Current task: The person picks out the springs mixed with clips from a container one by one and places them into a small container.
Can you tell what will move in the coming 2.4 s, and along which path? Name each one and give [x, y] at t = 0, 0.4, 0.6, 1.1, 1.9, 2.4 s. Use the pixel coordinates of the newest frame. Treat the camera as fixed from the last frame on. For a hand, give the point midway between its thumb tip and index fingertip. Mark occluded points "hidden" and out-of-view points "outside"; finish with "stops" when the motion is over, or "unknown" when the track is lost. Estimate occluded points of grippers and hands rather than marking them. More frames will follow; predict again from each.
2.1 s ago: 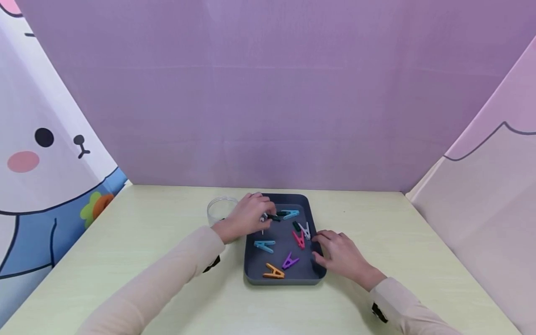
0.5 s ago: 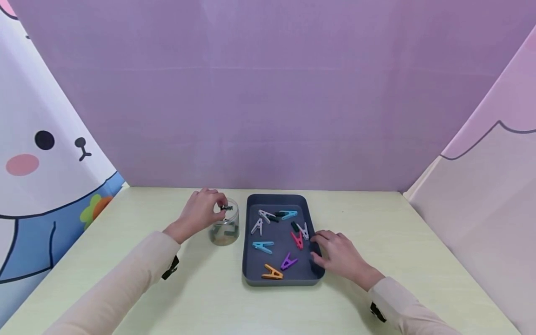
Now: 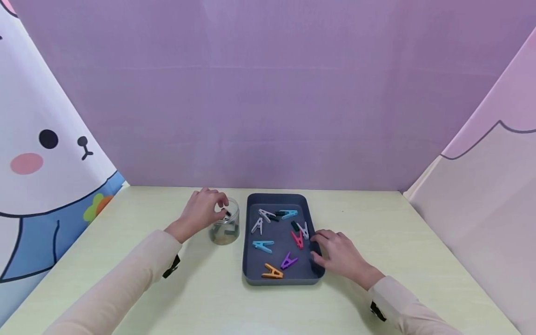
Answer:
left hand: [224, 209] [224, 209] [224, 208] [233, 203] [260, 213] unknown

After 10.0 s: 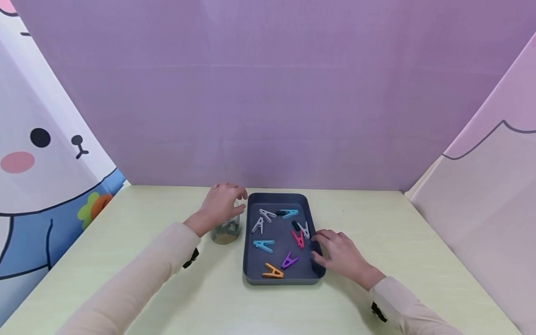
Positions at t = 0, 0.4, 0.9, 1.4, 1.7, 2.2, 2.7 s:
left hand: [243, 203] [261, 211] [271, 216] [274, 214] [275, 213] stops

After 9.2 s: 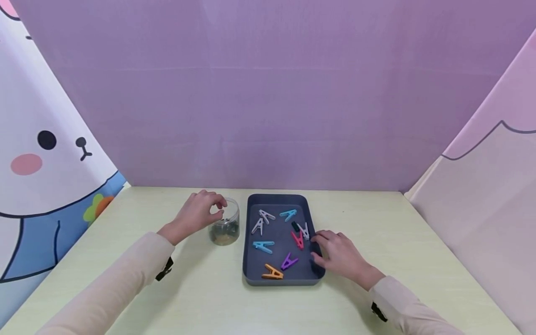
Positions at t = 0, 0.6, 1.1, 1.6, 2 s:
left hand: [221, 210] [227, 206] [244, 208] [262, 213] [275, 215]

